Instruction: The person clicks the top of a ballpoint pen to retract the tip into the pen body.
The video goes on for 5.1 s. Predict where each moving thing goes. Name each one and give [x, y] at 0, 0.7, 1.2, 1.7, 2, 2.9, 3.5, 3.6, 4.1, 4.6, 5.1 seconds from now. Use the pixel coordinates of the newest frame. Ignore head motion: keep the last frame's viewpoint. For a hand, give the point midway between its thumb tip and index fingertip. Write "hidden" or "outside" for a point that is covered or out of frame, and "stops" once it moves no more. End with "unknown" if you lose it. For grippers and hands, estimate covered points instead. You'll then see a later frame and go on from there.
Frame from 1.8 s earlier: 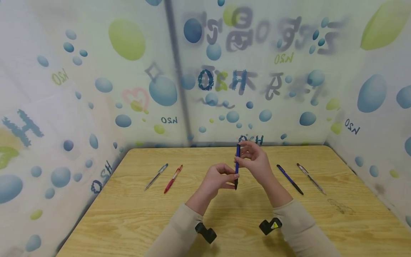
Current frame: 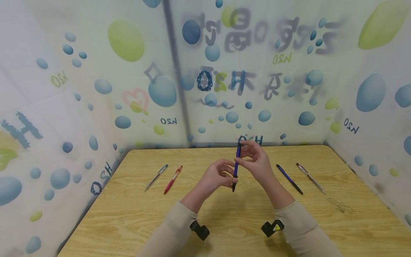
blue pen with black grip: [236, 167] [218, 168] [205, 171] [198, 174] [196, 174] [194, 178] stops
pink translucent pen: hidden hidden hidden hidden [261, 176] [261, 176] [261, 176] [261, 176] [261, 176] [261, 176] [268, 184]
left hand: [234, 173] [220, 167] [207, 173] [198, 176] [196, 178] [194, 184] [192, 184] [192, 182] [201, 180] [214, 183] [223, 186]
right hand: [235, 150] [242, 163] [245, 175] [248, 183] [249, 185] [252, 190] [260, 182] [261, 181] [262, 178] [262, 185] [262, 188]

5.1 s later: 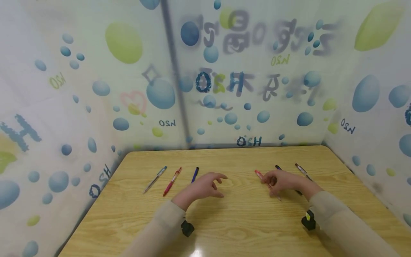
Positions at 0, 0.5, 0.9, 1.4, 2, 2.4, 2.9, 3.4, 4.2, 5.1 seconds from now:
pink translucent pen: [268, 185] [266, 187] [268, 188] [258, 182] [252, 179] [242, 178] [235, 178] [232, 174] [230, 173] [227, 172]
left hand: [222, 187] [228, 186] [231, 186] [230, 183] [231, 169] [230, 160] [227, 155] [227, 154] [224, 151] [224, 151]
right hand: [261, 189] [262, 190] [263, 190] [256, 185] [246, 183] [238, 182] [231, 180] [228, 179] [226, 179] [225, 181]

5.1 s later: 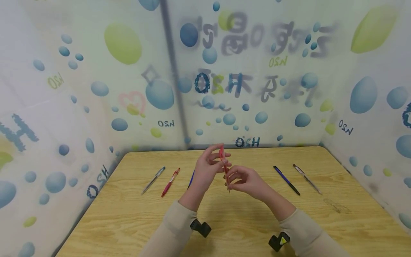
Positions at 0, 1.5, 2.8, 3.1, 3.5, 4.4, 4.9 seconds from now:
pink translucent pen: [225, 169] [225, 170] [256, 174] [258, 175] [261, 179] [260, 182] [263, 185]
left hand: [222, 151] [222, 153] [206, 171] [201, 174] [200, 187] [201, 195] [209, 195]
right hand: [223, 181] [223, 184] [255, 182] [258, 182] [259, 184] [259, 186] [271, 180]

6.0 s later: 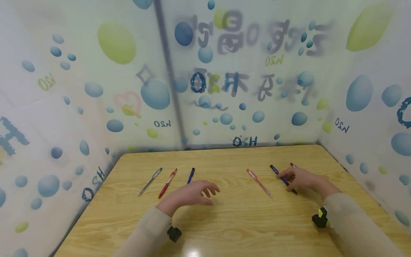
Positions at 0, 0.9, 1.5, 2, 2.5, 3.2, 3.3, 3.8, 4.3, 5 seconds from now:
blue pen with black grip: [283, 179] [280, 184] [263, 182] [243, 183] [223, 181] [218, 174] [217, 173] stops
left hand: [213, 198] [223, 197] [228, 191] [220, 175] [216, 158] [217, 150] stops
right hand: [279, 185] [280, 187] [265, 179] [247, 176] [233, 175] [223, 175] [222, 175] [221, 175] stops

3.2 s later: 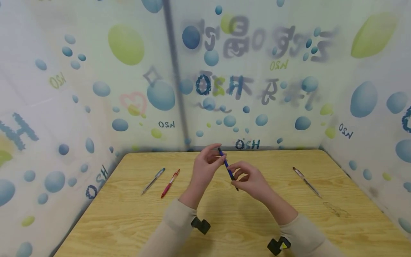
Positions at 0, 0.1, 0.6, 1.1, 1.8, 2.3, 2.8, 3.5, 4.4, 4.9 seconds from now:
blue pen with black grip: [229, 169] [228, 169] [225, 167] [225, 166] [225, 167] [226, 168] [226, 170] [225, 170] [250, 172] [267, 173]
left hand: [221, 151] [221, 151] [219, 150] [219, 149] [222, 151] [221, 151] [221, 154] [220, 155] [207, 169] [194, 179]
right hand: [226, 176] [225, 176] [224, 176] [223, 179] [223, 179] [224, 180] [224, 181] [223, 183] [248, 182] [265, 182]

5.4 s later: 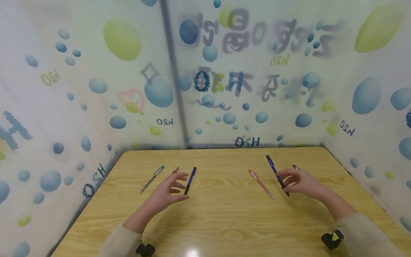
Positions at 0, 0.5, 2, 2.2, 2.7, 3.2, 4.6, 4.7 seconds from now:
blue pen with black grip: [277, 176] [282, 178] [283, 184] stops
clear pen with black top: [296, 168] [296, 168] [296, 168] [296, 168] [296, 168] [313, 181] [302, 179] [300, 178]
left hand: [185, 185] [183, 190] [200, 191] [205, 190] [213, 191] [218, 195] [240, 185] [240, 183]
right hand: [277, 182] [281, 185] [287, 186] [291, 186] [298, 186] [303, 186] [297, 182] [295, 181]

